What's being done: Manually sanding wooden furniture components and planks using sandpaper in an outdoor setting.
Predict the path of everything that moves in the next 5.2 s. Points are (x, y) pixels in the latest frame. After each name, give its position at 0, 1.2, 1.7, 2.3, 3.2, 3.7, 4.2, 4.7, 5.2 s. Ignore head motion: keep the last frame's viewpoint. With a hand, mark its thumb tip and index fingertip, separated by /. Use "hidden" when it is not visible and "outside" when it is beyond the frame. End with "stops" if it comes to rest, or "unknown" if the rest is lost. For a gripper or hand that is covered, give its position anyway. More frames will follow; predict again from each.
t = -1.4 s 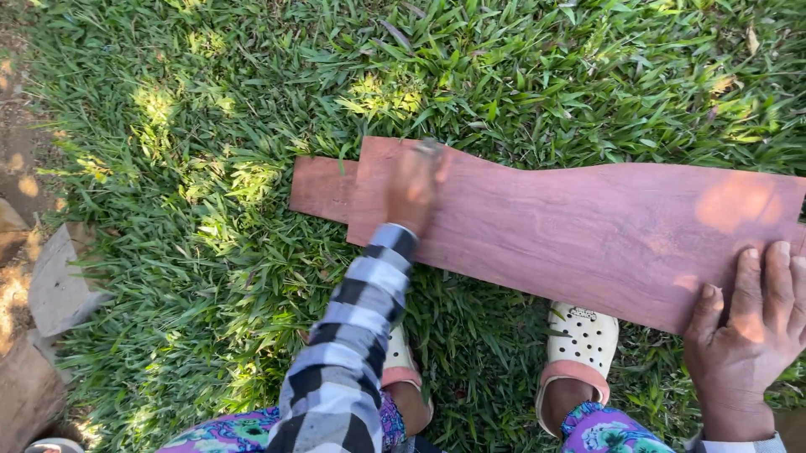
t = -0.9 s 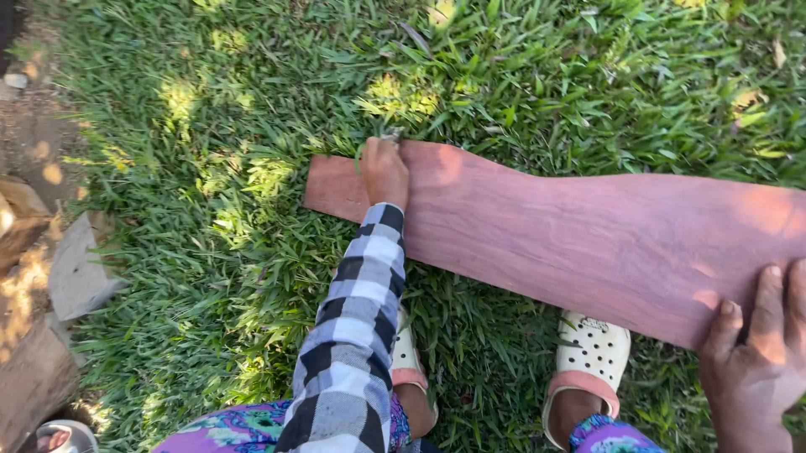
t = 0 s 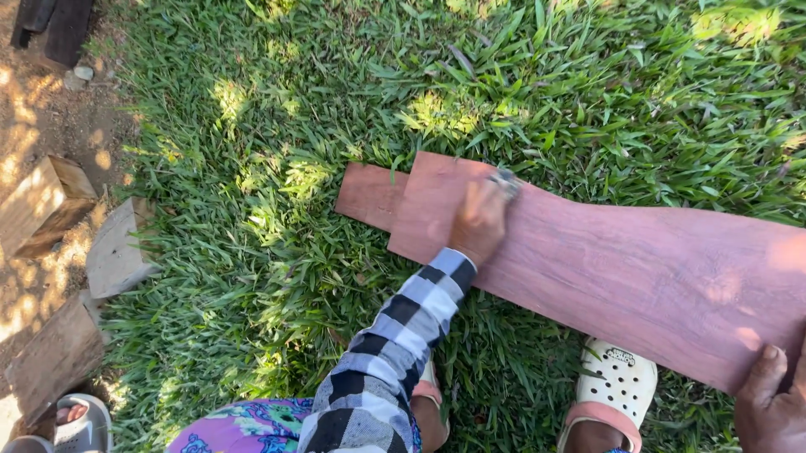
reddish grooved wooden furniture piece: (604, 271) (607, 271) (606, 270) (596, 266) (590, 266) (581, 255) (583, 258) stops
folded gray sandpaper: (505, 182) (449, 165) (425, 158) (439, 165) (529, 236) (398, 235) (417, 242) (392, 227) (418, 218)
left hand: (490, 192)/(494, 182) (458, 171)/(460, 172) (436, 163)/(442, 168) (449, 175)/(451, 176) (510, 242)/(513, 230) (415, 247)/(417, 244) (414, 252)/(413, 241) (399, 237)/(398, 232) (417, 226)/(417, 212)
right hand: (767, 352)/outside (768, 347)/outside (765, 345)/outside (754, 338)/(793, 317) (765, 345)/(742, 331) (735, 335)/(732, 327) (743, 337)/(730, 331) (747, 346)/(735, 349) (750, 342)/(734, 342)

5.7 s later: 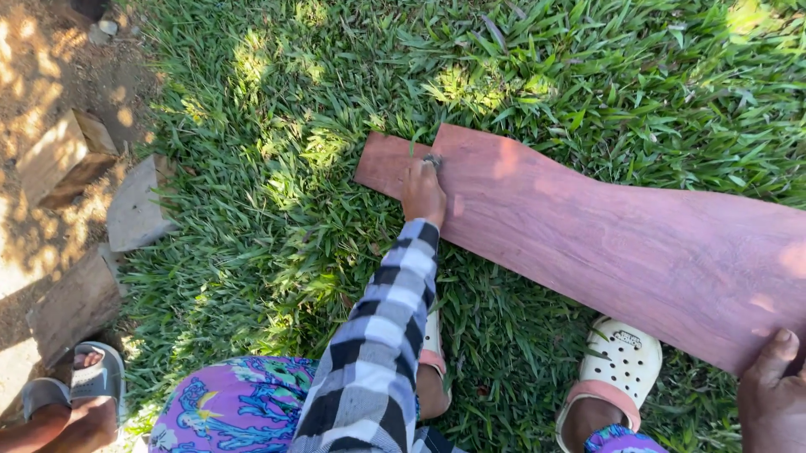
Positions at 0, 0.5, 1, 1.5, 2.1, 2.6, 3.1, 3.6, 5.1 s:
reddish grooved wooden furniture piece: (607, 249) (608, 252) (615, 258) (617, 258) (625, 262) (625, 262) (624, 258) (619, 251) (641, 268)
folded gray sandpaper: (431, 161) (410, 194) (452, 207) (446, 216) (451, 213) (520, 232) (445, 200) (422, 207) (487, 152)
left hand: (444, 184)/(436, 169) (417, 196)/(419, 191) (452, 205)/(458, 205) (432, 209)/(436, 208) (455, 223)/(451, 213) (535, 252)/(528, 251) (472, 219)/(462, 207) (440, 214)/(440, 216) (487, 158)/(485, 155)
right hand: (785, 344)/(765, 345) (781, 332)/(792, 334) (793, 338)/outside (791, 338)/outside (793, 339)/outside (797, 343)/outside (791, 337)/outside (794, 334)/outside outside

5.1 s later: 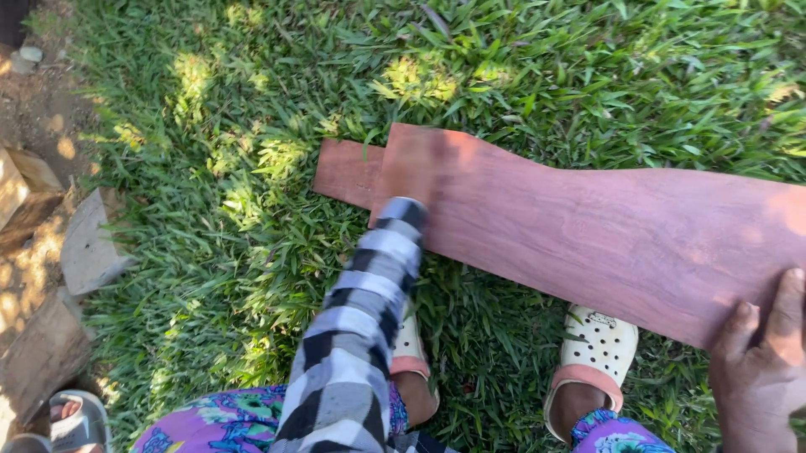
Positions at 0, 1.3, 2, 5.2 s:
reddish grooved wooden furniture piece: (589, 239) (693, 238) (691, 243) (566, 234)
folded gray sandpaper: (431, 140) (627, 146) (749, 145) (360, 120)
left hand: (431, 145)/(429, 142) (652, 161)/(642, 153) (761, 158)/(750, 155) (359, 122)/(355, 128)
right hand: (751, 307)/(795, 282) outside outside (743, 218)/(770, 206)

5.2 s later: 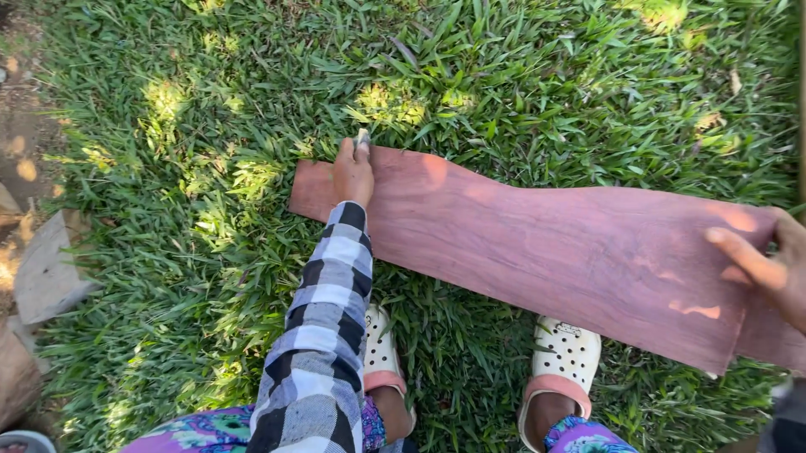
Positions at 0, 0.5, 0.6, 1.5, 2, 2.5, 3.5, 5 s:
reddish grooved wooden furniture piece: (554, 249) (538, 297) (535, 292) (525, 282) (500, 242) (511, 251) (511, 241) (531, 253)
folded gray sandpaper: (363, 142) (317, 184) (310, 177) (254, 175) (277, 121) (356, 170) (484, 232) (578, 258)
left hand: (362, 144)/(358, 150) (309, 175)/(313, 173) (306, 177)/(310, 177) (244, 172)/(250, 166) (279, 121)/(265, 116) (330, 164)/(354, 138) (480, 246)/(474, 239) (561, 266)/(563, 260)
right hand: (707, 234)/(730, 224) (716, 352)/(746, 308) (714, 354)/(745, 314) unknown

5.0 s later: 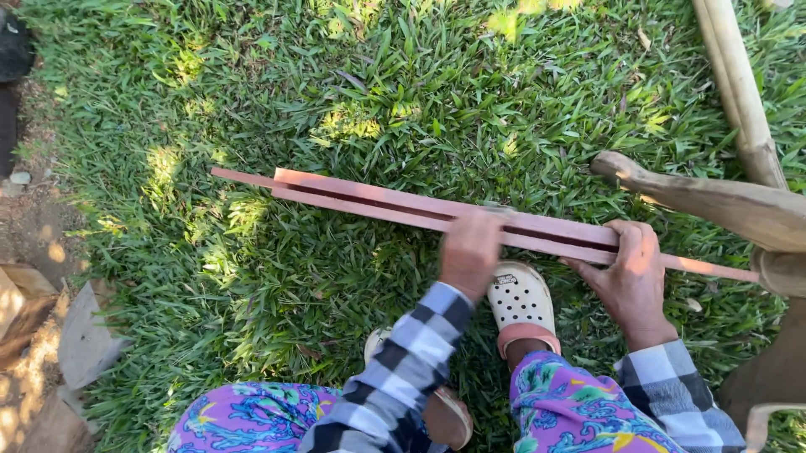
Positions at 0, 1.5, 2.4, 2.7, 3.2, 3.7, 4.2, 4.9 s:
reddish grooved wooden furniture piece: (463, 223) (470, 237) (468, 240) (469, 235) (460, 237) (428, 234) stops
folded gray sandpaper: (494, 214) (403, 217) (391, 216) (419, 220) (329, 209) (270, 199) (304, 189) (272, 197)
left hand: (482, 224)/(483, 219) (412, 226)/(412, 220) (394, 232)/(397, 223) (407, 233)/(411, 225) (329, 216)/(326, 211) (287, 199)/(290, 200) (314, 199)/(319, 202) (279, 203)/(275, 204)
right hand: (568, 259)/(611, 225) (569, 273)/(608, 240) (563, 277)/(603, 244) (562, 274)/(603, 240) (561, 276)/(597, 243) (492, 267)/(516, 228) stops

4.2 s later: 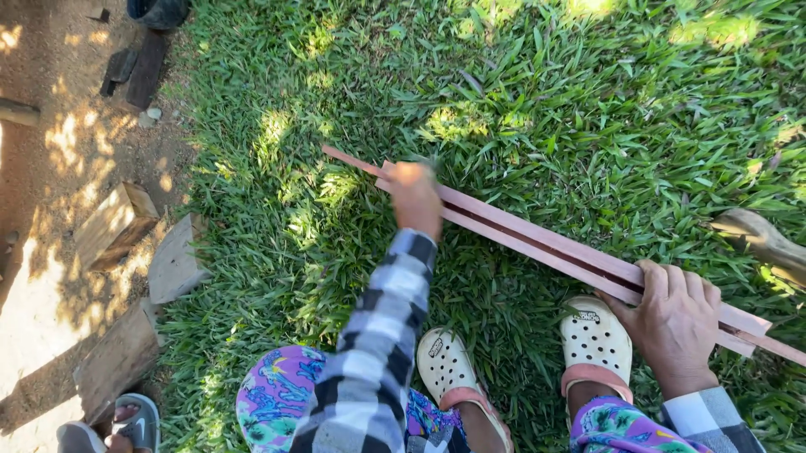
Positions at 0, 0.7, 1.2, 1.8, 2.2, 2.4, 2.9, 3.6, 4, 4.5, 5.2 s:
folded gray sandpaper: (426, 167) (391, 167) (400, 176) (384, 167) (362, 183) (358, 174) (397, 182) (434, 201) (465, 216) (473, 218) (410, 186)
left hand: (432, 179)/(435, 183) (395, 174)/(391, 174) (403, 188)/(406, 192) (384, 177)/(387, 176) (352, 171)/(356, 164) (363, 168)/(365, 156) (383, 177)/(391, 172) (420, 197)/(423, 192) (452, 206)/(456, 197) (458, 212)/(460, 206) (401, 191)/(407, 184)

